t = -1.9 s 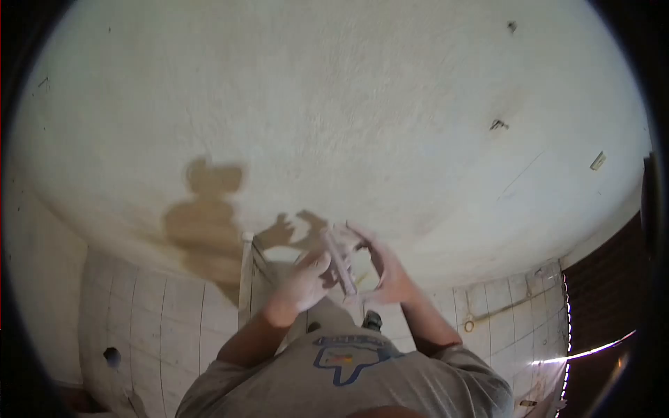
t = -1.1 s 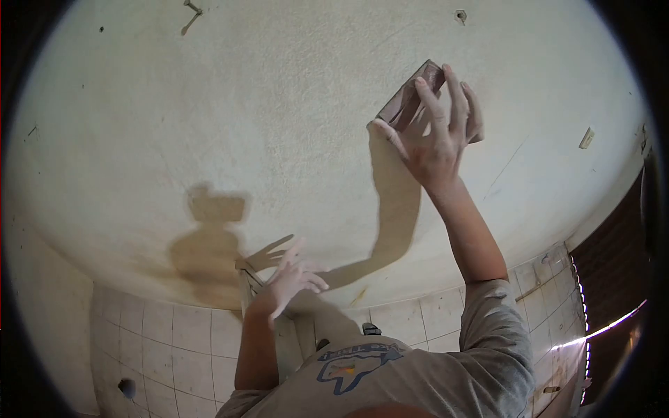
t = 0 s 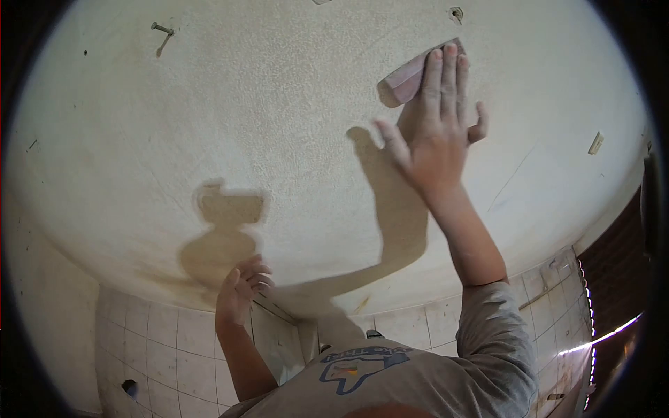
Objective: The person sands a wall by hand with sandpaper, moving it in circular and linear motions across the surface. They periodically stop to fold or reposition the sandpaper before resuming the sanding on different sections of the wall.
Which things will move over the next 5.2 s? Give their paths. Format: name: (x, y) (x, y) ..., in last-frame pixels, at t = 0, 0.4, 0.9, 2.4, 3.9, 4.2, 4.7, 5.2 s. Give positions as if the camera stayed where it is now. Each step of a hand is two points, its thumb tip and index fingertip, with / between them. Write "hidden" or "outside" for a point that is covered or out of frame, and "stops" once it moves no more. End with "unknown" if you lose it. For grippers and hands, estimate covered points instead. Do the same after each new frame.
folded sheet of sandpaper: (418, 73) (369, 78) (369, 31) (360, 283) (268, 103) (311, 206) (326, 25) (325, 208)
left hand: (236, 267)/(259, 257) (229, 291)/(256, 278) (232, 295)/(247, 291) (320, 290)/(320, 260) (307, 121)/(287, 82) (336, 223)/(322, 197) (352, 54)/(357, 18) (333, 216)/(324, 197)
right hand: (357, 136)/(410, 66) (315, 140)/(371, 65) (299, 78)/(384, 15) (370, 298)/(371, 274) (452, 258)/(445, 275) (438, 270)/(433, 288) (458, 252)/(447, 273) (450, 266)/(443, 285)

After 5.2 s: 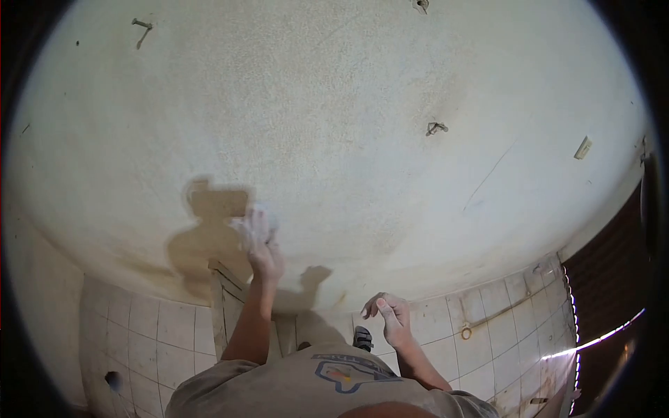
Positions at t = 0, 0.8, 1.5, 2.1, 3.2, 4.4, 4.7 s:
folded sheet of sandpaper: (255, 224) (342, 176) (255, 127) (263, 198) (236, 114) (166, 43) (191, 152)
left hand: (263, 233)/(255, 213) (351, 200)/(365, 166) (288, 143)/(270, 103) (289, 204)/(268, 182) (277, 142)/(267, 88) (200, 58)/(191, 22) (213, 170)/(196, 144)
right hand: (380, 300)/(373, 316) (362, 296)/(366, 301) (391, 294)/(398, 303) (398, 293)/(405, 300) (371, 320)/(381, 327) (373, 291)/(378, 303) (377, 294)/(383, 308)

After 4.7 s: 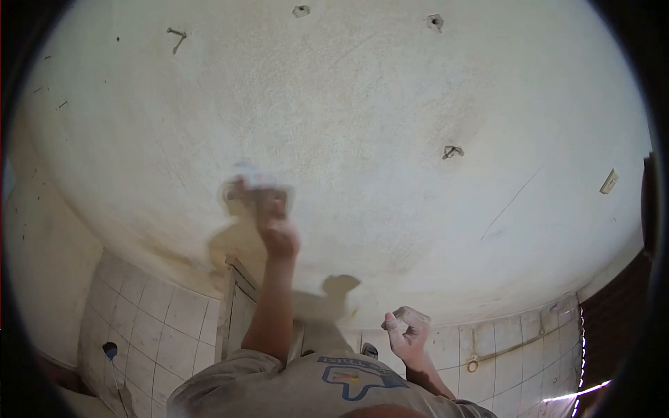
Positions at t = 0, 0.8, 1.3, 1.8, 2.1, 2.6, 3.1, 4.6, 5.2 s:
folded sheet of sandpaper: (257, 184) (179, 157) (233, 205) (268, 217) (206, 200) (252, 174) (314, 101) (255, 212) (203, 195)
left hand: (275, 203)/(261, 177) (199, 161)/(182, 148) (250, 216)/(240, 194) (294, 231)/(278, 207) (227, 206)/(209, 188) (275, 191)/(268, 156) (339, 135)/(347, 89) (278, 216)/(253, 196) (220, 211)/(209, 194)
right hand: (387, 316)/(389, 328) (425, 310)/(422, 325) (418, 305)/(417, 317) (382, 316)/(386, 325) (367, 317)/(369, 329) (334, 321)/(335, 334) (332, 326)/(333, 338) (401, 310)/(398, 325) (375, 316)/(374, 333)

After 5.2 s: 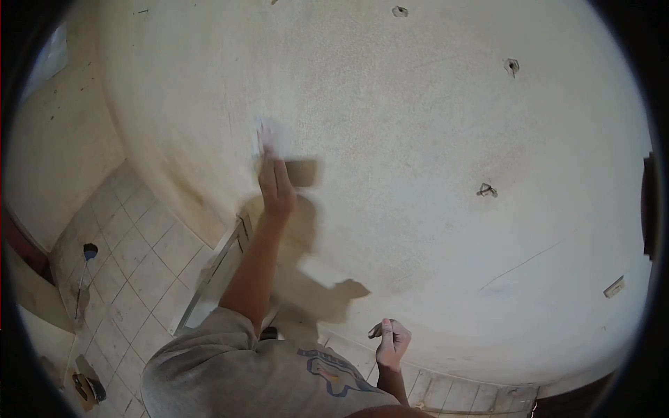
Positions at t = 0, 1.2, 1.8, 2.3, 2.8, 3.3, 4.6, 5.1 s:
folded sheet of sandpaper: (269, 139) (206, 95) (224, 109) (245, 153) (296, 197) (341, 206) (412, 7) (387, 5)
left hand: (280, 160)/(275, 141) (229, 123)/(231, 101) (249, 128)/(243, 115) (257, 160)/(241, 151) (308, 207)/(303, 185) (346, 223)/(352, 202) (423, 39)/(419, 16) (412, 41)/(404, 14)
right hand: (386, 319)/(378, 335) (332, 298)/(325, 309) (344, 301)/(346, 311) (394, 310)/(396, 320) (401, 310)/(402, 319) (396, 305)/(397, 314) (491, 289)/(477, 313) (493, 281)/(481, 305)

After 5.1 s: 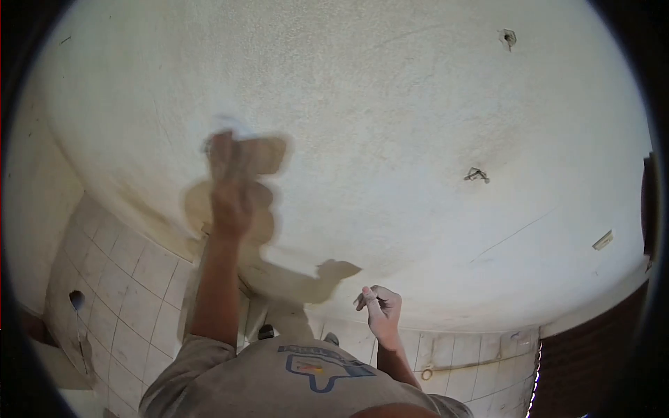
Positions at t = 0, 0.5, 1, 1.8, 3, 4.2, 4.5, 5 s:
folded sheet of sandpaper: (228, 142) (211, 141) (261, 221) (189, 154) (165, 94) (206, 164) (233, 214) (258, 227)
left hand: (251, 170)/(244, 140) (228, 171)/(224, 143) (275, 236)/(264, 216) (208, 172)/(196, 155) (181, 135)/(186, 119) (229, 196)/(223, 173) (250, 236)/(247, 218) (261, 237)/(261, 216)
right hand: (368, 289)/(364, 305) (357, 283)/(352, 299) (335, 292)/(332, 302) (302, 282)/(303, 294) (267, 259)/(265, 273) (327, 289)/(325, 303) (311, 309)/(316, 320) (304, 303)/(310, 317)

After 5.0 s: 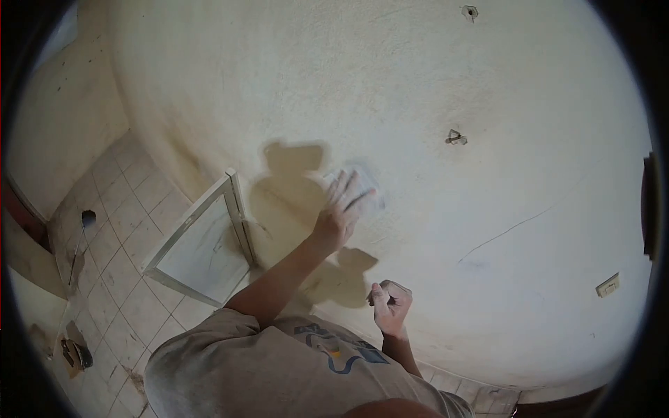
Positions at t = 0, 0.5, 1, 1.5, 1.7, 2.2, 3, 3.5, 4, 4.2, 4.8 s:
folded sheet of sandpaper: (354, 188) (294, 93) (329, 261) (309, 254) (305, 250) (302, 232) (355, 265) (374, 275) (306, 211) (342, 106) (460, 100)
left hand: (353, 200)/(363, 177) (308, 120)/(315, 98) (318, 263)/(322, 263) (304, 240)/(307, 238) (300, 247)/(305, 251) (301, 237)/(315, 239) (347, 268)/(360, 271) (365, 276)/(362, 279) (283, 176)/(303, 181) (254, 150)/(274, 156) (240, 127)/(256, 139)
right hand: (375, 284)/(375, 302) (332, 287)/(332, 302) (326, 284)/(338, 280) (310, 261)/(320, 259) (309, 259)/(325, 256) (279, 246)/(309, 210) (345, 289)/(365, 261) (362, 291)/(378, 264) (304, 229)/(310, 194) (339, 122)/(358, 95) (430, 109)/(443, 102)

